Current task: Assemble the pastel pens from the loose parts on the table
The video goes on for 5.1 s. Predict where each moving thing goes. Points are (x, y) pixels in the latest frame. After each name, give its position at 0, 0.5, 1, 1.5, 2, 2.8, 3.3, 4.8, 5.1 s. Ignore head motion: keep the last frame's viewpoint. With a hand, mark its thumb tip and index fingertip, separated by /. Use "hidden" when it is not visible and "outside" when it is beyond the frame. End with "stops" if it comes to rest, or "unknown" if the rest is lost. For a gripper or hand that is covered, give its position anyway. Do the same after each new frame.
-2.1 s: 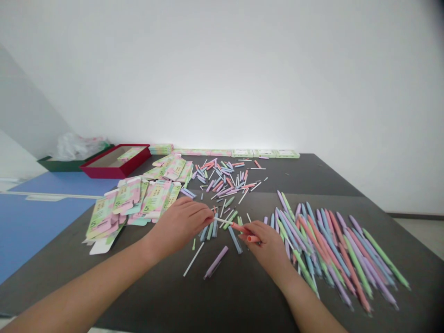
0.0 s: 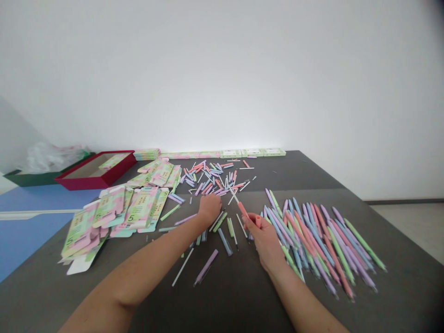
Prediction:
coral pen grip with refill: (244, 212) (244, 211) (239, 214) (237, 216) (237, 216) (237, 216) (237, 215) (236, 223) (235, 224)
left hand: (220, 203)/(219, 204) (222, 204)/(221, 206) (215, 184)/(218, 190) (215, 188)/(216, 191) (217, 188)/(218, 192) (217, 189)/(217, 192) (216, 189)/(217, 191) (226, 194)/(227, 198) (226, 194)/(227, 201)
right hand: (246, 218)/(242, 219) (246, 217)/(242, 219) (242, 221)/(238, 221) (240, 223)/(235, 223) (239, 223)/(235, 222) (239, 222)/(235, 221) (239, 223)/(235, 221) (241, 221)/(231, 230) (240, 221)/(234, 234)

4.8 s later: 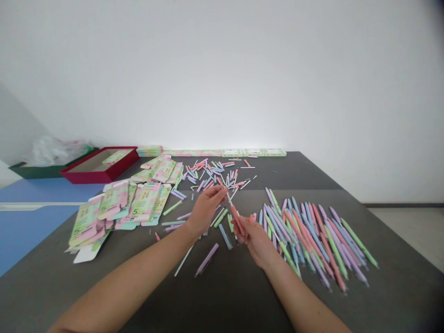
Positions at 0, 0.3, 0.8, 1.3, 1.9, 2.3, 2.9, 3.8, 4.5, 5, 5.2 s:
coral pen grip with refill: (237, 218) (236, 219) (234, 220) (231, 224) (214, 229) (213, 234) (211, 233) (211, 221) (223, 217) (223, 218) (220, 221)
coral pen barrel: hidden hidden hidden (242, 224) (224, 232) (232, 219) (241, 205) stops
coral pen barrel: hidden hidden hidden hidden hidden hidden hidden (213, 233) (222, 226) (194, 203) (192, 201)
left hand: (228, 191)/(229, 195) (228, 191)/(229, 197) (228, 195)/(227, 198) (223, 199)/(223, 204) (203, 206)/(206, 211) (194, 202)/(196, 207) (194, 202)/(197, 208) (205, 205)/(208, 209) (211, 213)/(213, 215) (194, 201)/(197, 205) (188, 197)/(190, 201)
right hand: (242, 216)/(232, 225) (241, 216)/(234, 229) (239, 217)/(228, 225) (232, 222)/(226, 231) (218, 231)/(213, 234) (244, 206)/(246, 203) (236, 187)/(236, 182) (209, 237)/(212, 242) (218, 230)/(220, 234) (218, 232)/(218, 230) (216, 235)/(217, 236)

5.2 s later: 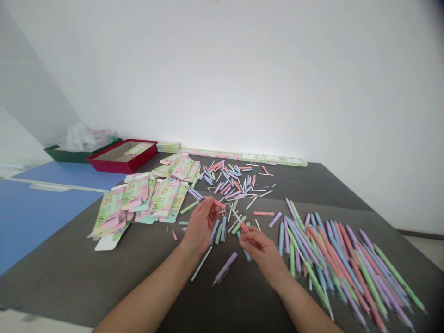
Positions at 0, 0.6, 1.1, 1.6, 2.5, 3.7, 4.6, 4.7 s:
coral pen grip with refill: (245, 228) (244, 230) (245, 230) (245, 232) (251, 234) (253, 235) (260, 261) (266, 265)
coral pen barrel: (217, 203) (217, 203) (231, 217) (234, 220) (236, 221) (237, 222) (250, 242) (254, 244)
left hand: (214, 199)/(215, 203) (217, 200)/(218, 204) (232, 211)/(231, 215) (237, 216)/(237, 219) (238, 218)/(238, 222) (240, 220)/(239, 223) (251, 233)/(253, 239) (253, 234)/(255, 236)
right hand: (241, 243)/(240, 244) (239, 244)/(239, 248) (243, 243)/(239, 244) (246, 235)/(246, 232) (248, 238)/(246, 233) (248, 240)/(245, 236) (257, 253)/(251, 263) (265, 250)/(258, 257)

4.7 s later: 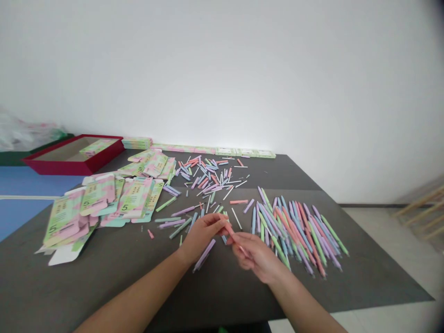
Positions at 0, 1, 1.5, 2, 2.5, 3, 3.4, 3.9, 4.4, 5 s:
coral pen barrel: (239, 202) (239, 202) (227, 208) (233, 209) stops
blue pen grip section: hidden hidden hidden hidden hidden hidden hidden (206, 206) (197, 211) (192, 210)
bunch of loose pastel pen parts: (210, 176) (210, 176) (210, 176) (210, 179) (209, 190) (208, 201) stops
left hand: (227, 221)/(229, 222) (212, 234)/(213, 226) (208, 243)/(209, 239) (208, 235)/(214, 231) (208, 236)/(215, 230) (204, 227)/(210, 226) (200, 220)/(206, 217) (200, 212)/(204, 207) (190, 209)/(194, 209) (187, 208)/(191, 206)
right hand: (238, 233)/(232, 240) (251, 205)/(248, 203) (230, 206)/(230, 204) (214, 167)/(215, 163) (198, 185)/(196, 184) (205, 192)/(202, 194) (202, 200)/(205, 200) (207, 205)/(208, 206) (220, 197)/(218, 198) (226, 174)/(228, 172)

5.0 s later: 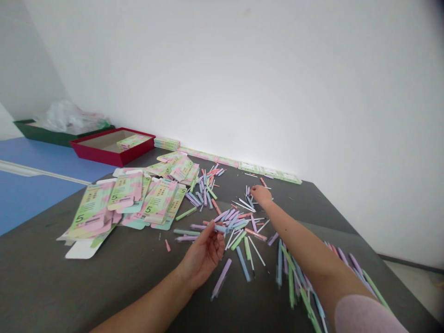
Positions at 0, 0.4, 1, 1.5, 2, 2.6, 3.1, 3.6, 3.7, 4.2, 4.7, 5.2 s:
blue pen grip section: (219, 228) (216, 225) (209, 223) (225, 238) (227, 240) (224, 237) (233, 248) (224, 235) (229, 240) (244, 245) (284, 260) (287, 258)
white pen refill: hidden hidden (241, 183) (251, 233) (256, 255) (246, 271) (247, 264) (238, 243) (244, 250) (260, 240) (289, 233) (290, 233)
left hand: (214, 225)/(219, 224) (208, 220)/(216, 220) (204, 216)/(210, 218) (223, 229)/(229, 227) (221, 227)/(227, 226) (217, 225)/(223, 224) (227, 235)/(233, 236) (217, 228)/(223, 226) (220, 230)/(226, 228) (238, 249)/(250, 254) (236, 194)/(239, 194) (239, 192)/(237, 193)
right hand: (251, 192)/(252, 190) (242, 190)/(245, 187) (239, 181)/(240, 184) (249, 231)/(248, 236) (253, 253)/(253, 259) (242, 266)/(243, 273) (246, 252)/(239, 254) (249, 262)/(243, 241) (240, 261)/(236, 241) (254, 242)/(246, 243) (289, 240)/(277, 244) (290, 239)/(277, 243)

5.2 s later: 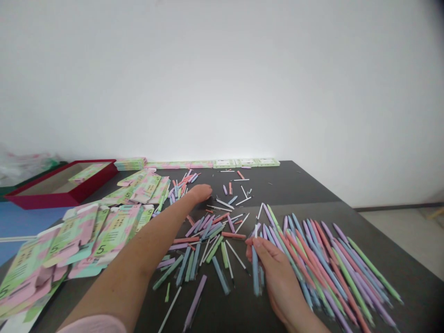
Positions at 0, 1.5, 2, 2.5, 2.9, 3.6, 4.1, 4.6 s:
blue pen grip section: (255, 263) (238, 253) (242, 273) (246, 280) (247, 276) (247, 273) (239, 268) (232, 260)
white pen refill: (256, 232) (235, 244) (235, 249) (238, 247) (240, 245) (240, 244) (234, 249) (226, 249)
blue pen barrel: hidden hidden hidden hidden hidden hidden (204, 223) (206, 233)
left hand: (213, 195)/(211, 197) (233, 236)/(232, 242) (221, 244)/(224, 242) (162, 196)/(162, 197) (174, 188)/(171, 186) (188, 182)/(186, 184) (211, 230)/(211, 229) (217, 242)/(218, 240)
right hand: (255, 240)/(245, 246) (237, 253)/(238, 269) (235, 257)/(232, 268) (237, 256)/(236, 267) (240, 253)/(237, 264) (240, 253)/(239, 265) (234, 259)/(235, 272) (230, 262)/(228, 273)

